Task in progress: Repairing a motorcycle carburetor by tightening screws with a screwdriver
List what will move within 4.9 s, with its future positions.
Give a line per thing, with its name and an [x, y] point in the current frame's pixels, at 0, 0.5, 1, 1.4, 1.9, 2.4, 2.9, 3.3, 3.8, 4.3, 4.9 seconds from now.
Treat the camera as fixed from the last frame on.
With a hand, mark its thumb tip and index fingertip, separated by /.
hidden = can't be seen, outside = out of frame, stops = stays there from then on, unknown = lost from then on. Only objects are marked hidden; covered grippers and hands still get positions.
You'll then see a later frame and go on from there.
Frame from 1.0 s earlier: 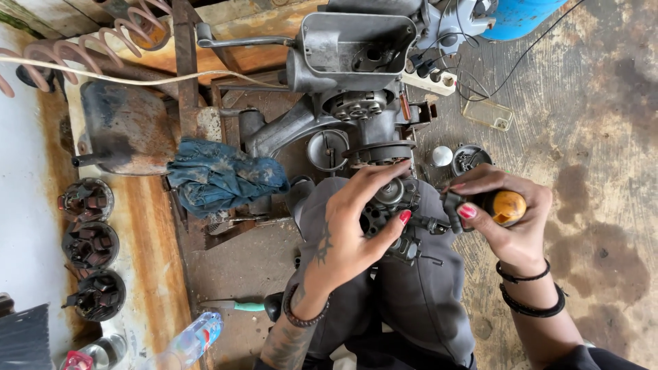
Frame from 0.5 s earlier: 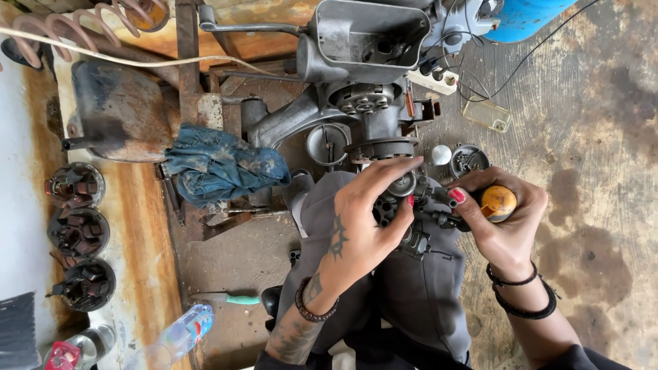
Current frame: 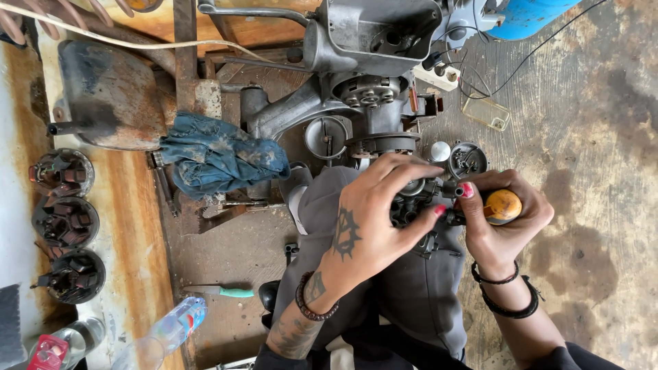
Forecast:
metal carburetor body: [419, 212] [428, 215] [421, 210] [420, 213] [407, 209] [420, 195] [407, 193] [402, 200] [401, 201] [408, 194] [427, 194]
screwdriver with orange and black handle: [502, 207] [503, 202] [504, 202] [506, 208] [495, 193] [502, 155] [473, 155] [472, 159] [471, 161] [468, 157] [499, 166]
small metal carburetor fuel inlet cover: [450, 190] [450, 189] [451, 186] [448, 192] [437, 181] [443, 158] [424, 160] [421, 162] [420, 161] [421, 165] [431, 170]
left hand: [440, 203]/[438, 171] [450, 192]/[448, 180] [426, 197]/[426, 142] [440, 206]/[439, 156] [429, 245]/[421, 162] [449, 220]/[428, 143] [431, 220]/[410, 148] [417, 231]/[407, 152] [413, 232]/[405, 151] [434, 208]/[410, 156] [423, 179]/[431, 162]
right hand: [465, 178]/[473, 192] [462, 189]/[470, 181] [454, 194]/[473, 191] [453, 203]/[471, 194] [443, 190]/[456, 184] [451, 167]/[457, 156] [431, 168]/[440, 160] [428, 169]/[431, 159] [426, 165]/[433, 163] [426, 158]/[438, 170] [455, 165]/[450, 154]

